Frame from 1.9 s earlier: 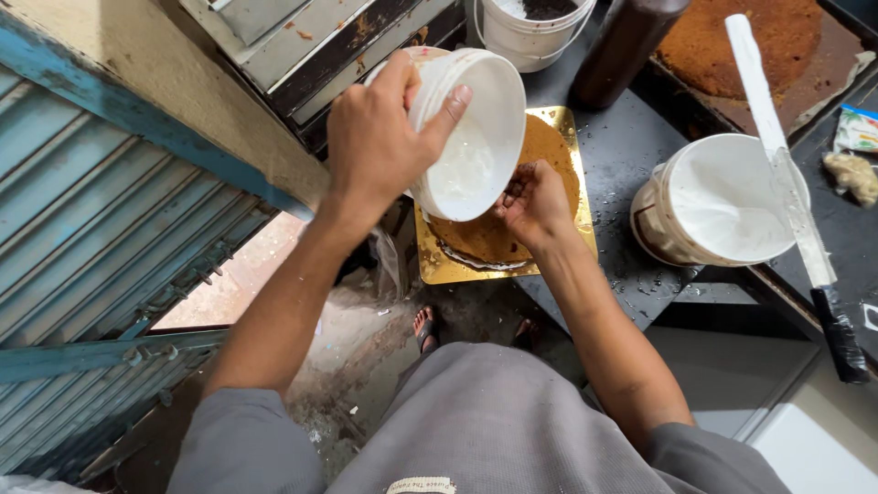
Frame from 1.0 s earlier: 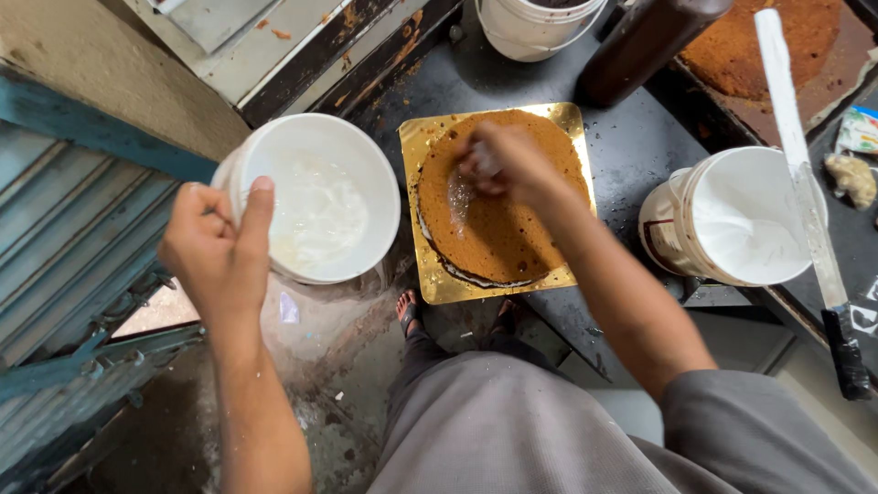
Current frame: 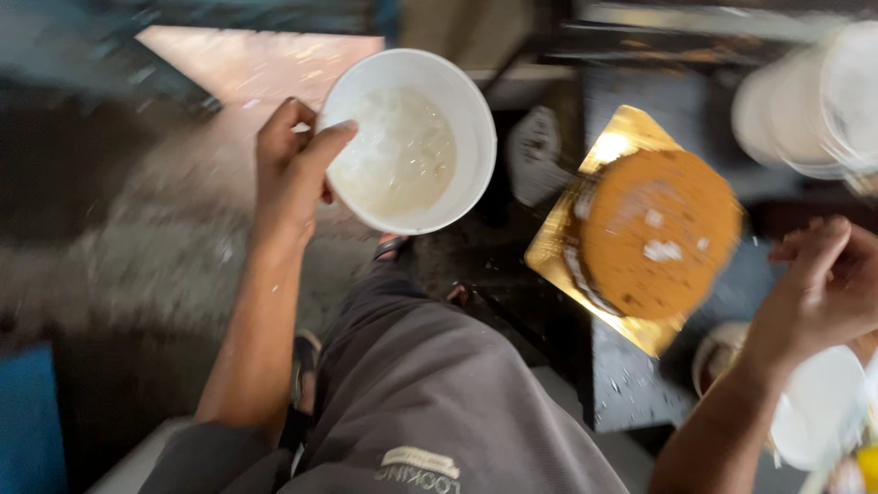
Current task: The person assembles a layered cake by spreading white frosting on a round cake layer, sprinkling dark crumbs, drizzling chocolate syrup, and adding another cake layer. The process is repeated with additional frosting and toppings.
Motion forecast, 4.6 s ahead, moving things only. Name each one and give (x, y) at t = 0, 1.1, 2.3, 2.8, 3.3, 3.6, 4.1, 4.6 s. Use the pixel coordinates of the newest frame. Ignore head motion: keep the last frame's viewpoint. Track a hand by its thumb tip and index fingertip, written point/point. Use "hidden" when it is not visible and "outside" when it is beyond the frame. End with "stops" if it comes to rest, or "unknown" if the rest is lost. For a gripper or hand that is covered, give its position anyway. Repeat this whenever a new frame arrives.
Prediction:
small white syrup bucket: (406, 141) outside outside (87, 486) (106, 463) (119, 463) (116, 463) (106, 461)
left hand: (351, 128)/(329, 143) outside outside outside outside outside outside outside
right hand: (786, 243)/(777, 243) outside (100, 382)/(93, 371) (25, 431)/(16, 422) outside outside outside outside

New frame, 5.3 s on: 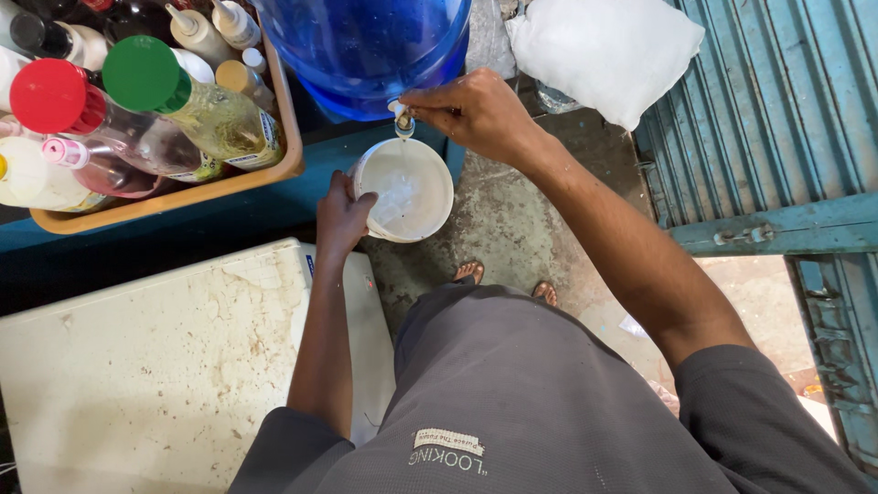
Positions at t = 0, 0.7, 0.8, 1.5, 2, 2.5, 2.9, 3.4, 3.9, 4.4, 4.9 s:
small white syrup bucket: (402, 191) (402, 190) (401, 188) (439, 176) (726, 196) (856, 305) outside outside outside outside outside
white water dispenser tap: (402, 117) (402, 119) (404, 118) (371, 99) (371, 99) hidden hidden hidden hidden hidden hidden
left hand: (374, 193)/(355, 191) (372, 192)/(353, 192) (371, 191)/(352, 190) (404, 182)/(389, 181) (680, 178)/(678, 161) (815, 260)/(827, 245) (873, 352)/outside outside outside outside outside
right hand: (416, 115)/(403, 97) (411, 116)/(404, 101) (413, 115)/(405, 100) (591, 171)/(591, 151) (877, 409)/(867, 400) outside outside outside outside outside outside

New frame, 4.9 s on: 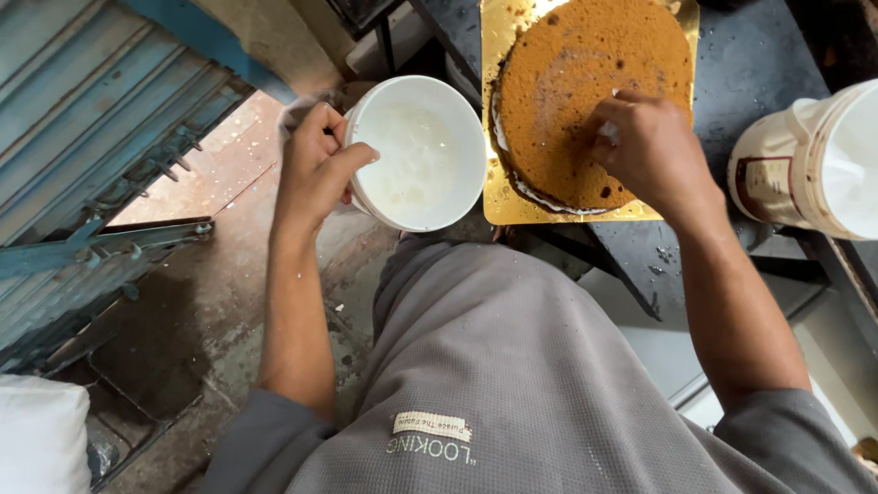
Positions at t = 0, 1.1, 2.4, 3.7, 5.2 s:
small white syrup bucket: (414, 154) (575, 52) (458, 106) (682, 65) (433, 112)
left hand: (372, 153)/(347, 145) (531, 1)/outside (377, 110)/(362, 103) (651, 31)/(619, 14) (389, 124)/(359, 112)
right hand: (601, 148)/(591, 121) (659, 102)/(631, 107) (675, 93)/(649, 101) (676, 102)/(652, 100) (624, 119)/(618, 146)

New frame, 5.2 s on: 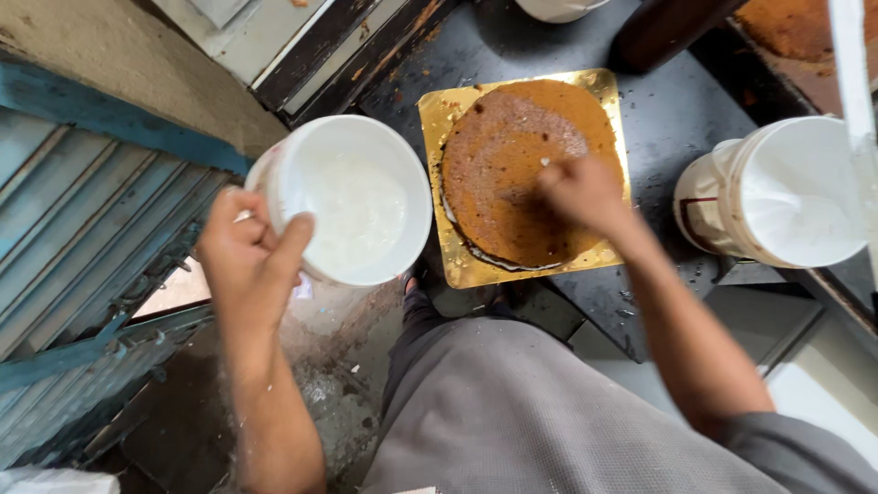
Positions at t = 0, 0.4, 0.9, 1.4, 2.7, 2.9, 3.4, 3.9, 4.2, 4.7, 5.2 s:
small white syrup bucket: (346, 200) (464, 160) (326, 198) (359, 183) (350, 164) (341, 181) (428, 204) (475, 206) (347, 224) (498, 189) (360, 190)
left hand: (306, 218)/(278, 213) (424, 156)/(396, 152) (274, 215)/(249, 215) (309, 201)/(282, 198) (289, 176)/(269, 168) (283, 195)/(262, 186) (373, 205)/(353, 198) (428, 202)/(403, 192) (303, 234)/(272, 224) (452, 183)/(428, 170) (303, 197)/(278, 184)
right hand: (539, 166)/(542, 189) (532, 155)/(526, 160) (508, 135)/(513, 135) (531, 85)/(536, 106) (580, 180)/(580, 193) (527, 217)/(526, 237) (563, 198)/(560, 210) (519, 209)/(500, 214) (518, 232)/(516, 250) (556, 186)/(549, 191) (504, 178)/(509, 182)

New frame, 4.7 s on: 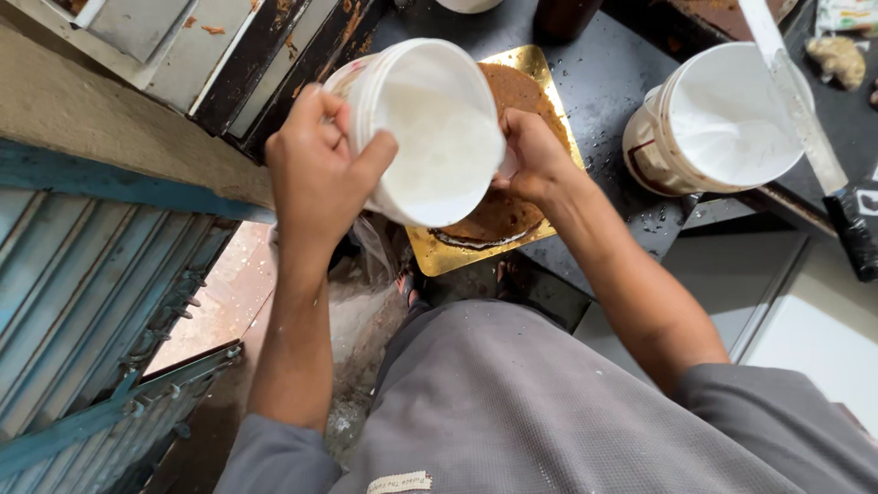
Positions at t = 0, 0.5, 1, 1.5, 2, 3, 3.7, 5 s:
small white syrup bucket: (423, 132) (297, 167) (243, 193) (270, 205) (289, 200) (305, 175) (374, 163) (401, 135)
left hand: (376, 136)/(349, 128) (242, 184)/(216, 177) (195, 231)/(166, 229) (225, 239)/(199, 239) (243, 221)/(219, 226) (245, 193)/(215, 191) (331, 155)/(296, 151) (356, 138)/(332, 126)
right hand: (498, 129)/(492, 134) (449, 135)/(454, 137) (383, 70)/(383, 82) (379, 76)/(393, 91) (413, 214)/(433, 212) (461, 126)/(456, 143) (465, 165)/(445, 171) (496, 172)/(487, 192)

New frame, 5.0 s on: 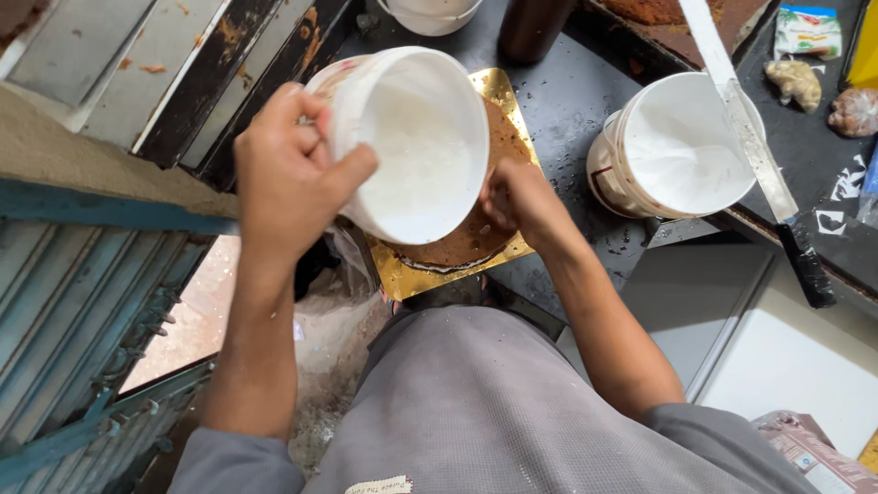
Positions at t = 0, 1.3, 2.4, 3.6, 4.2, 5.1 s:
small white syrup bucket: (406, 144) (264, 193) (237, 253) (271, 166) (279, 185) (192, 283)
left hand: (359, 148)/(332, 136) (213, 227)/(177, 219) (190, 279)/(157, 283) (240, 180)/(191, 174) (214, 203)/(188, 202) (150, 330)/(120, 334)
right hand: (497, 175)/(489, 195) (503, 101)/(508, 113) (386, 87)/(390, 112) (410, 118)/(389, 131) (406, 173)/(401, 185) (482, 62)/(480, 86)

